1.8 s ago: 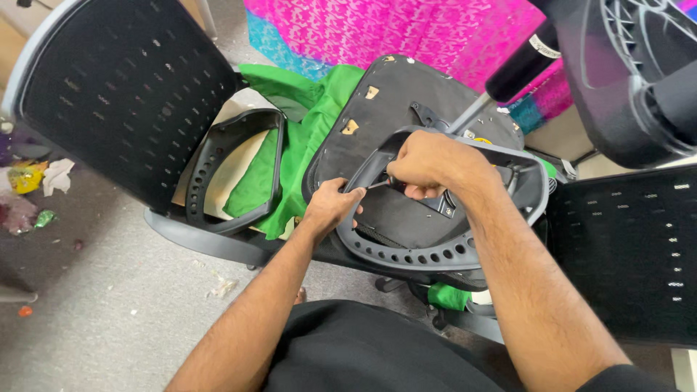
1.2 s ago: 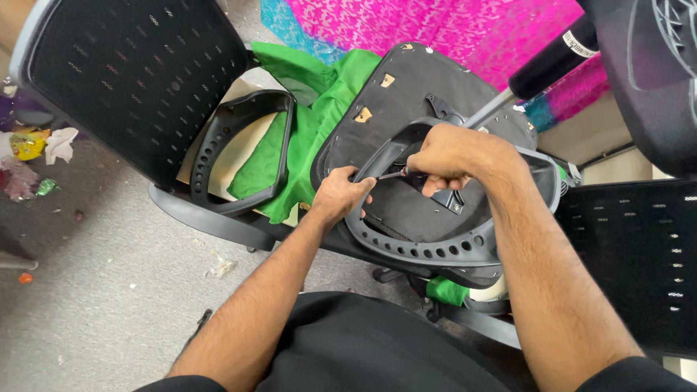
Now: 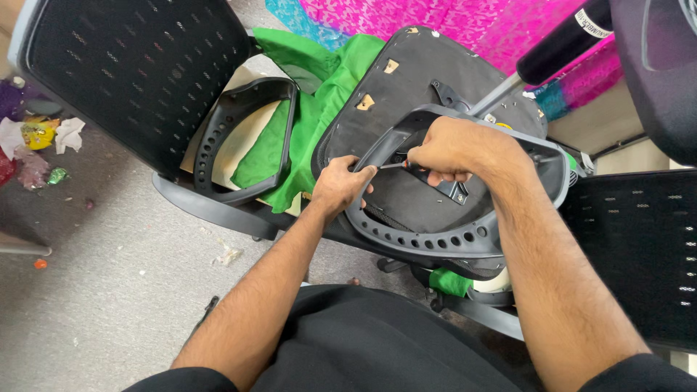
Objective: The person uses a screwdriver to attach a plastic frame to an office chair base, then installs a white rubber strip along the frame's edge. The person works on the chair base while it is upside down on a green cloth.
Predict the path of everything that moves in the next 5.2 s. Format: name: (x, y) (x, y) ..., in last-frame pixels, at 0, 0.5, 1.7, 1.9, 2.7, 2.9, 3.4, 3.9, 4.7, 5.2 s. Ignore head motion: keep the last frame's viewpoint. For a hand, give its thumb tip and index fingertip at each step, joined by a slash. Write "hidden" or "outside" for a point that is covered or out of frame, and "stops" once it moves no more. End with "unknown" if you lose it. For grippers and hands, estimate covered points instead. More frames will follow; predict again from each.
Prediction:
red and black screwdriver: (407, 164) (407, 163) (414, 167) (414, 167) (442, 139) (442, 138) (440, 133) (437, 132) (436, 131) (430, 129)
dark plastic armrest frame with holes: (454, 185) (455, 186) (455, 189) (457, 190) (455, 198) stops
left hand: (373, 170)/(367, 174) (371, 172)/(368, 172) (373, 161)/(355, 166) (370, 162)/(361, 163) (396, 153)/(393, 131) stops
right hand: (413, 162)/(438, 179) (415, 159)/(439, 176) (424, 165)/(424, 167) (428, 171)/(429, 167) (448, 141)/(458, 129) (450, 143)/(456, 128) (449, 140)/(452, 121) (450, 120)/(449, 116) (440, 119)/(454, 123) (437, 129)/(431, 118)

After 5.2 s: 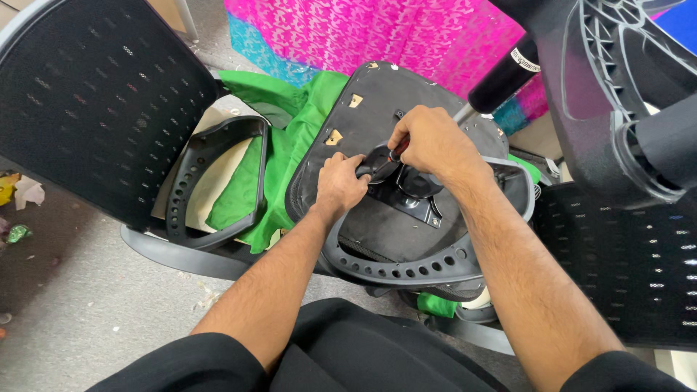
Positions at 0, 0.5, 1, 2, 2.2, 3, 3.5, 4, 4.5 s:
red and black screwdriver: (394, 154) (391, 159) (396, 157) (391, 163) (393, 163) (394, 166) (409, 178) (425, 190) (545, 250)
left hand: (367, 178)/(363, 157) (368, 178)/(363, 157) (368, 178)/(363, 157) (368, 177)/(362, 156) (368, 177)/(361, 157) (368, 178)/(361, 157) (367, 177)/(361, 156) (372, 176)/(363, 154) (352, 209)/(334, 190)
right hand: (401, 153)/(394, 144) (398, 155)/(395, 151) (408, 158)/(391, 150) (397, 153)/(412, 160) (405, 154)/(420, 168) (401, 164)/(419, 165) (404, 164)/(399, 159) (434, 200)/(436, 206) (508, 242)/(530, 256)

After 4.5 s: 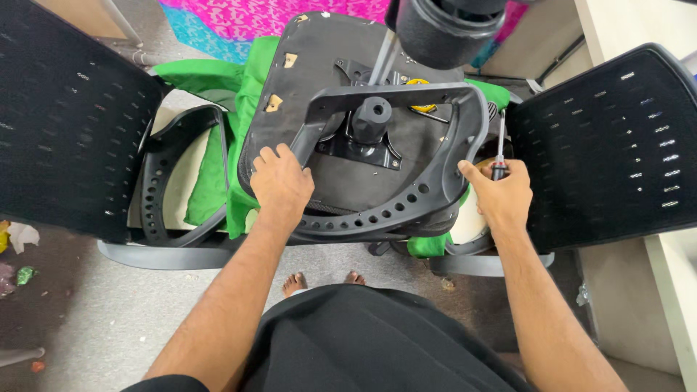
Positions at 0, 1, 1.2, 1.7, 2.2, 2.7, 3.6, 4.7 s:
red and black screwdriver: (500, 161) (473, 185) (451, 185) (357, 147) (209, 118) (181, 169) (215, 198) (239, 192)
dark plastic armrest frame with holes: (387, 161) (388, 138) (370, 135) (285, 134) (184, 144) (170, 170) (185, 152) (191, 151)
left hand: (309, 172)/(285, 158) (278, 166)/(250, 150) (252, 162)/(225, 151) (164, 194)/(162, 206) (125, 207)/(143, 226) (134, 217)/(154, 220) (178, 215)/(180, 214) (224, 181)/(239, 169)
right hand: (463, 163)/(489, 171) (440, 186)/(449, 186) (414, 190)/(427, 181) (315, 164)/(329, 150) (168, 127)/(191, 119) (147, 175)/(170, 179) (198, 190)/(205, 197) (224, 204)/(219, 179)

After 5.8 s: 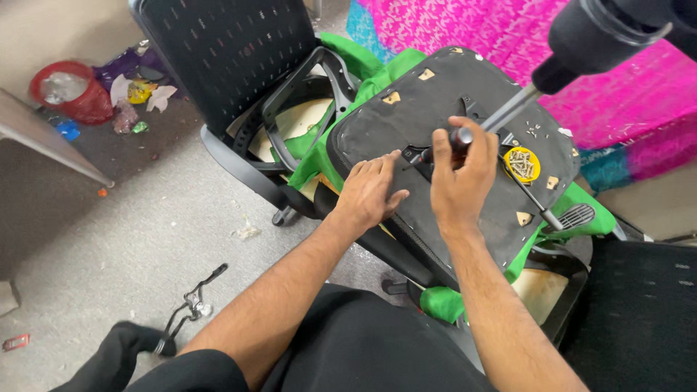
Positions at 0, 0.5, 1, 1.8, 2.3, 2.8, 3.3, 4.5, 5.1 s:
red and black screwdriver: (444, 147) (445, 188) (458, 210) (493, 283) (483, 288) (486, 294) (484, 301) (452, 233) (403, 142)
dark plastic armrest frame with holes: (544, 292) (544, 292) (544, 292) (533, 323) (505, 289) (514, 283) (543, 277) (594, 266) (552, 193)
left hand: (403, 193)/(394, 152) (434, 194)/(430, 176) (466, 224)/(457, 211) (500, 297)/(495, 277) (492, 294)/(479, 280) (498, 301)/(478, 292) (496, 310)/(475, 300) (474, 263)/(456, 250) (405, 187)/(401, 152)
right hand: (439, 133)/(451, 124) (440, 193)/(457, 170) (477, 251)/(498, 227) (531, 376)/(538, 372) (514, 327)/(518, 331) (524, 329)/(530, 325) (559, 333)/(564, 336) (566, 335)/(567, 331) (519, 238)/(530, 228)

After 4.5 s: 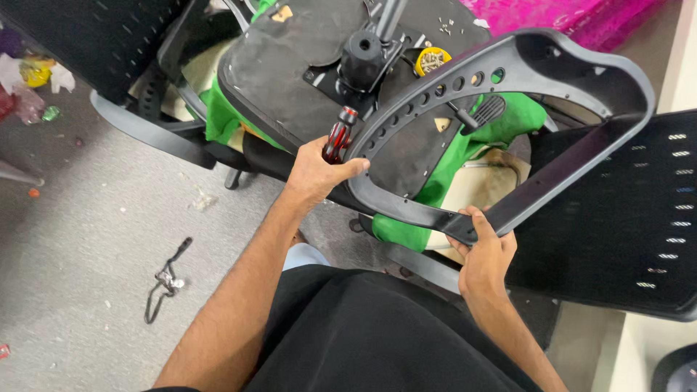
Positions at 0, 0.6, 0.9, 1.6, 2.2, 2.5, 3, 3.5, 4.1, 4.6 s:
red and black screwdriver: (338, 139) (231, 42) (237, 33) (210, 32) (183, 68) (201, 79) (238, 115) (466, 186) (462, 207) (475, 201)
dark plastic armrest frame with holes: (501, 136) (435, 65) (440, 101) (387, 86) (323, 79) (328, 91) (336, 85) stops
white curved rubber strip: hidden (509, 188) (509, 188) (509, 188) (509, 188) (509, 188) (509, 188) (509, 188) (546, 189) (528, 173)
left hand: (366, 165)/(351, 158) (250, 96)/(238, 56) (246, 91)/(241, 30) (215, 61)/(199, 20) (196, 84)/(182, 61) (200, 100)/(194, 75) (234, 118)/(233, 101) (463, 195)/(460, 188) (464, 217)/(459, 219) (483, 206)/(471, 207)
right hand: (479, 213)/(482, 210) (413, 126)/(426, 113) (430, 118)/(449, 108) (404, 50)/(399, 52) (329, 200)/(330, 209) (385, 141)/(371, 173) (448, 170)/(431, 191) (473, 225)/(474, 219) (495, 222)/(500, 230) (512, 204)/(516, 197)

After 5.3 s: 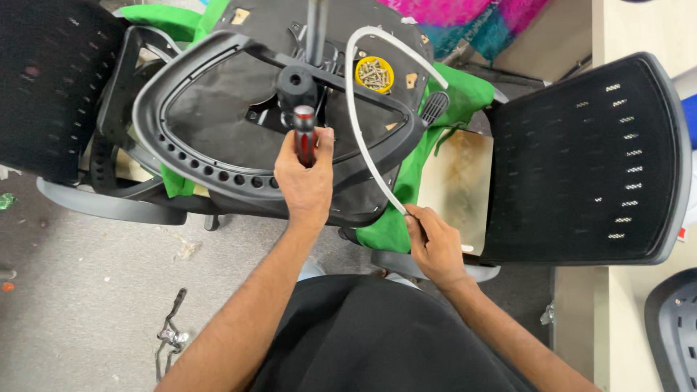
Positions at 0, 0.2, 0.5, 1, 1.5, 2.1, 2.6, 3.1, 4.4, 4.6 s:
red and black screwdriver: (305, 142) (239, 126) (153, 105) (134, 107) (141, 109) (143, 113) (143, 118) (148, 122) (140, 106) (145, 108)
dark plastic armrest frame with holes: (278, 122) (278, 122) (278, 122) (287, 119) (286, 112) (289, 117) (285, 114) (286, 117) (297, 115) (296, 118)
white curved rubber strip: (353, 114) (302, 112) (239, 144) (224, 170) (224, 167) (236, 171) (242, 169) (254, 174) (231, 164) (196, 149)
left hand: (330, 130)/(320, 145) (268, 112)/(261, 119) (184, 100)/(177, 106) (157, 114)/(145, 121) (155, 117)/(139, 114) (152, 118)/(139, 115) (156, 121)/(140, 120) (160, 124)/(144, 126) (158, 117)/(142, 120) (161, 118)/(145, 116)
right hand: (407, 219)/(407, 209) (374, 215)/(372, 205) (336, 207)/(327, 196) (309, 192)/(294, 180) (311, 179)/(293, 166) (310, 177)/(294, 163) (334, 161)/(324, 146) (363, 153)/(356, 137) (212, 163)/(223, 163) (175, 152)/(191, 151)

